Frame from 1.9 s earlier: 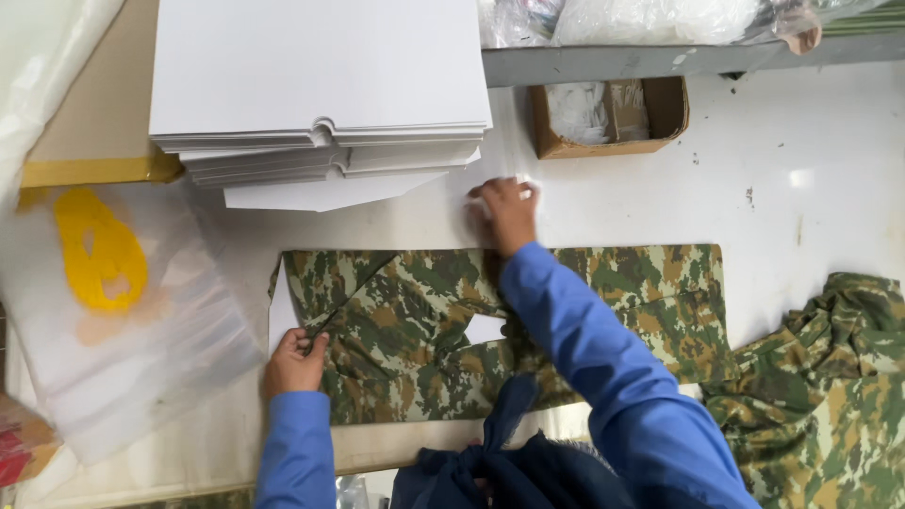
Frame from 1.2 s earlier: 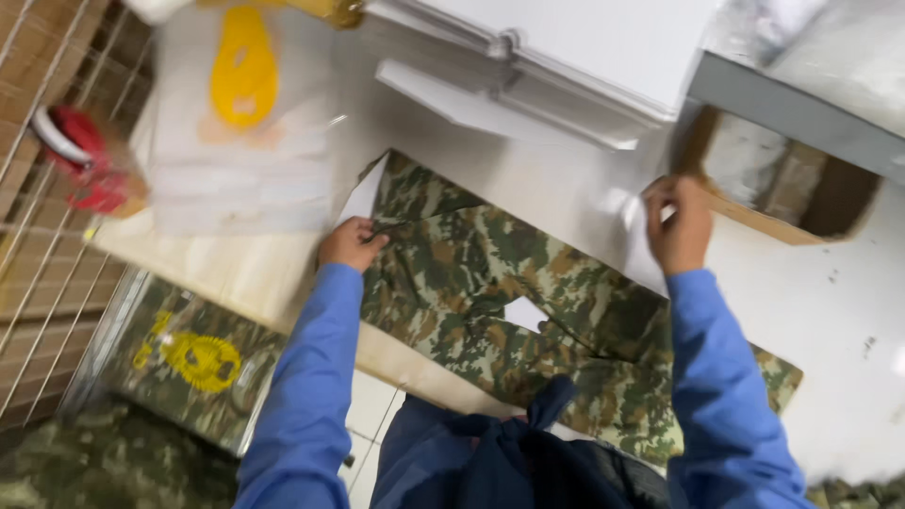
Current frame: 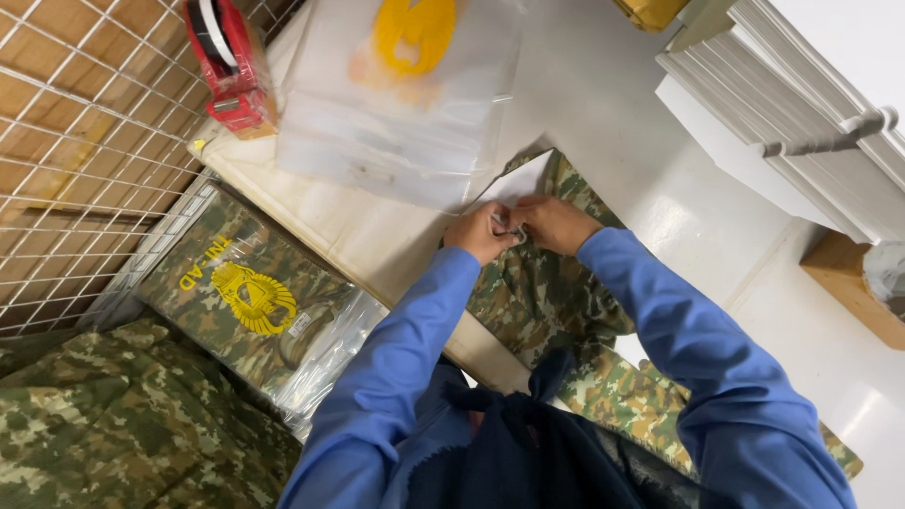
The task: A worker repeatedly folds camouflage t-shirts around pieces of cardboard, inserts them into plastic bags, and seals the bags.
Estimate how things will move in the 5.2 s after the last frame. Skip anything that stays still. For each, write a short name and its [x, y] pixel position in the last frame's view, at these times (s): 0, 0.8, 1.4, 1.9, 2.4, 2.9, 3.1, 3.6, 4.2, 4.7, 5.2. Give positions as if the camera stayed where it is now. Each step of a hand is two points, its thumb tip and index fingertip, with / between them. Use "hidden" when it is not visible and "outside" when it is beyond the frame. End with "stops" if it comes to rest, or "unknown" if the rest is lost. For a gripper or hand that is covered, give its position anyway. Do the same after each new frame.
camouflage t-shirt: [594, 318] [641, 355] [584, 331] [573, 310] [580, 305] [581, 306] [578, 306] [597, 318] [612, 319] [612, 324] [611, 327]
white cardboard sheet: [520, 184] [503, 220] [590, 216] [616, 205] [612, 202] [609, 200] [598, 198] [588, 194] [575, 207] [589, 210] [596, 210]
small clear plastic clip: [509, 226] [525, 238] hidden hidden hidden hidden hidden hidden hidden hidden hidden
left hand: [517, 245]/[506, 224] [632, 389]/[660, 357] [560, 391]/[570, 372] [552, 230]/[583, 204] [568, 189]/[547, 173] [551, 204]/[547, 199] [549, 193]/[532, 203] [656, 247]/[669, 219] [665, 257]/[661, 247] [673, 260]/[674, 252] [677, 261]/[676, 253]
right hand: [521, 229]/[507, 231] [817, 485]/[814, 489] [627, 268]/[642, 250] [671, 244]/[681, 244] [683, 230]/[680, 226] [673, 243]/[672, 236] [678, 235]/[669, 238] [697, 245]/[711, 240] outside outside [702, 251]/[700, 240]

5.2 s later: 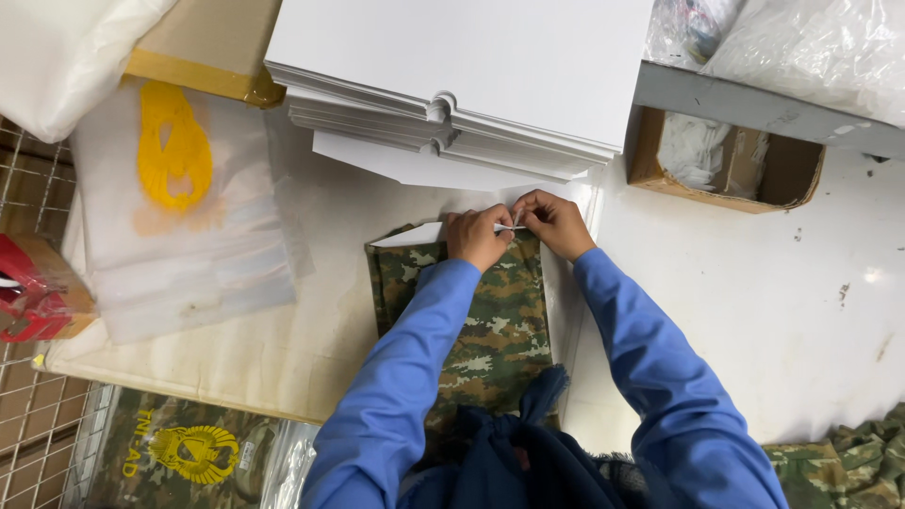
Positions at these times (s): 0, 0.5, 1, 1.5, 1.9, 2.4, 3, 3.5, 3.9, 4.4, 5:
camouflage t-shirt: [481, 332] [493, 333] [494, 328] [475, 330] [434, 348] [420, 339] [424, 349] [538, 471] [533, 379] [526, 361] [526, 361]
white cardboard sheet: [413, 235] [417, 238] [412, 235] [504, 222] [492, 227] [408, 234] [472, 221] hidden hidden hidden hidden
clear plastic bag with yellow logo: [184, 198] [184, 198] [184, 198] [184, 198] [184, 198] [184, 198] [184, 198] [184, 198] [184, 198] [172, 193] [168, 176]
small clear plastic clip: hidden hidden hidden hidden [407, 233] [390, 229] [382, 233] hidden hidden hidden hidden
left hand: [513, 240]/[507, 234] [512, 241]/[506, 232] [504, 239]/[511, 232] [497, 249]/[495, 219] [397, 253]/[387, 249] [389, 249]/[387, 247] [396, 248]/[384, 238] outside [440, 352]/[404, 323] [235, 263]/[224, 244] [226, 214]/[225, 219]
right hand: [523, 224]/[515, 215] [522, 243]/[521, 228] [773, 135]/[775, 125] [745, 147]/[746, 140] [426, 238]/[415, 235] [396, 225]/[390, 220] [403, 253]/[384, 226] outside [632, 371]/[610, 358] [496, 323]/[495, 283] [453, 310]/[463, 273]

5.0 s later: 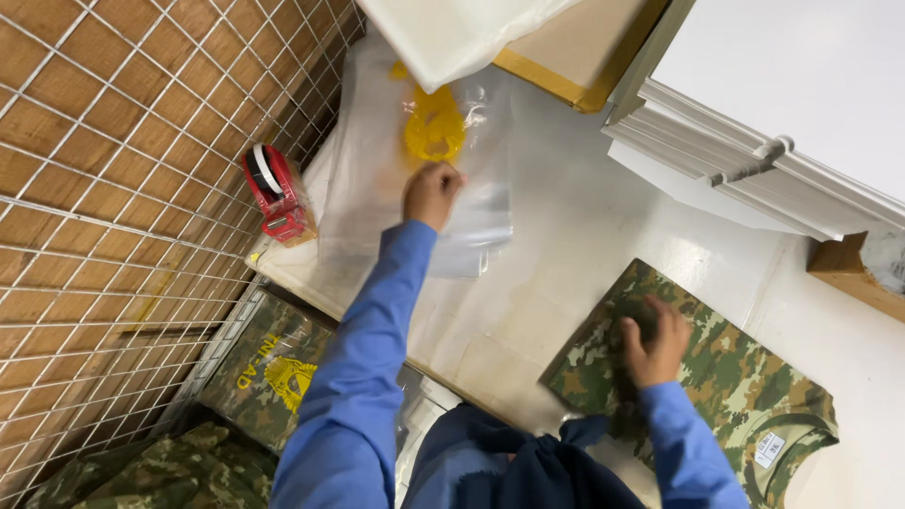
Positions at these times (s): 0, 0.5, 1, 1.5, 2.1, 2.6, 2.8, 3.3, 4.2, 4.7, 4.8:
camouflage t-shirt: [693, 382] [693, 382] [693, 382] [693, 382] [686, 421] [630, 368] [657, 386] [673, 377] [601, 341] [612, 346] [608, 349]
clear plastic bag with yellow logo: [431, 141] [466, 185] [471, 196] [476, 197] [492, 237] [514, 226] [509, 238] [520, 224] [541, 184] [610, 285] [605, 322]
left hand: [469, 183]/[461, 187] [534, 284]/[523, 272] [523, 260]/[510, 255] [502, 244]/[496, 238] [531, 294]/[547, 280] [507, 329]/[504, 299] [504, 326]/[476, 323] [515, 321]/[500, 327] [516, 282]/[509, 286] [523, 387]/[517, 388] [513, 435]/[507, 434]
right hand: [620, 326]/[642, 296] [536, 267]/[532, 274] [514, 270]/[516, 276] [546, 271]/[542, 272] [695, 350]/[697, 346] [663, 305]/[667, 306] [608, 349]/[635, 321] [553, 377]/[540, 348] [653, 251]/[661, 246] [673, 434]/[685, 441] [665, 487]/[678, 496]

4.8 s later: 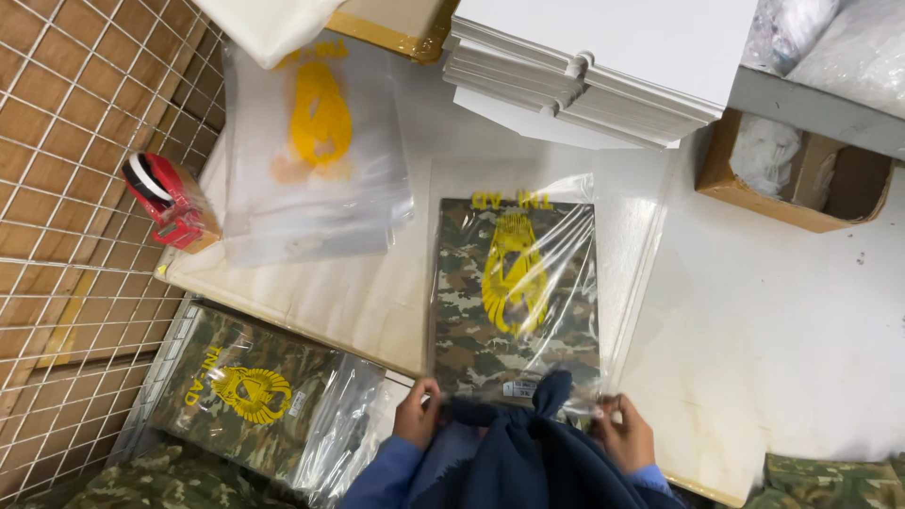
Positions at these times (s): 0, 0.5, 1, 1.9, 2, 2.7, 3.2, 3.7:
camouflage t-shirt: [516, 300] [522, 234] [521, 259] [517, 299] [520, 299] [506, 323] [498, 333] [291, 439]
clear plastic bag with yellow logo: [516, 276] [522, 245] [526, 271] [524, 300] [528, 301] [508, 329] [506, 335] [305, 434]
left hand: [443, 399]/[439, 399] [456, 377]/[448, 373] [491, 421]/[469, 405] [485, 426]/[477, 431] [487, 427]/[480, 433] [448, 446]/[441, 449] [448, 406]/[434, 391] outside/[306, 507]
right hand: [595, 421]/[607, 427] [618, 370]/[621, 364] [595, 456]/[602, 441] [491, 430]/[494, 434] [495, 432]/[496, 438] [564, 429]/[563, 432] [596, 421]/[623, 408] [397, 426]/[389, 393]

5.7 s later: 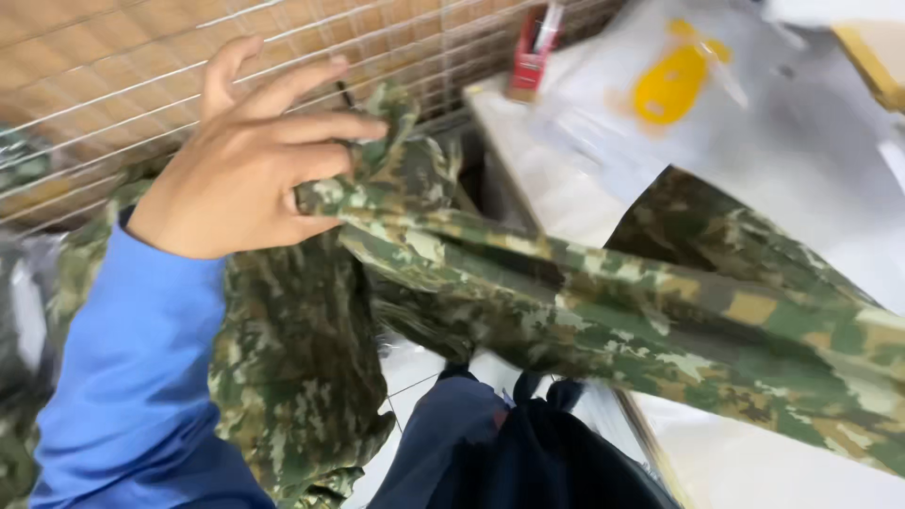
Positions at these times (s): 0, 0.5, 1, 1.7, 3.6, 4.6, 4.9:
camouflage t-shirt: [566, 297] [702, 375] [809, 436] [712, 404] [771, 446] stops

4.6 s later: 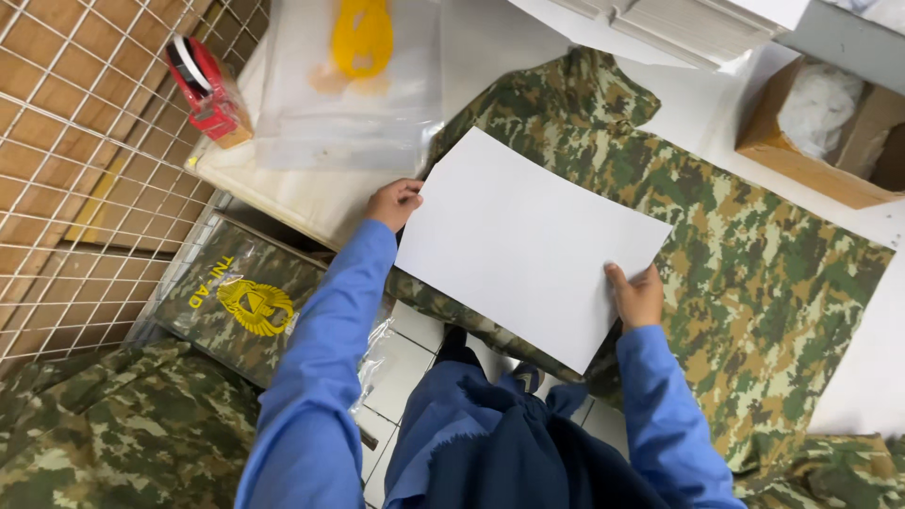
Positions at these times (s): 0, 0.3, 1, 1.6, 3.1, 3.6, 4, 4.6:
camouflage t-shirt: [679, 269] [679, 269] [679, 269] [681, 277] [606, 309] [628, 290] [624, 278] [627, 282]
white cardboard sheet: [526, 247] [522, 229] [524, 231] [517, 238] [469, 241] stops
left hand: [429, 205]/[431, 189] [418, 185]/[417, 178] [476, 187]/[483, 153] [486, 191]/[480, 153] [475, 175]/[472, 186] [465, 170]/[479, 164] [430, 284]/[418, 246] [432, 333]/[433, 335]
right hand: [610, 269]/[637, 259] [594, 248]/[624, 251] [599, 231]/[654, 206] [553, 166]/[552, 153] [769, 329]/[791, 302] [503, 255]/[496, 242] [516, 278]/[487, 276] [519, 271]/[483, 271]

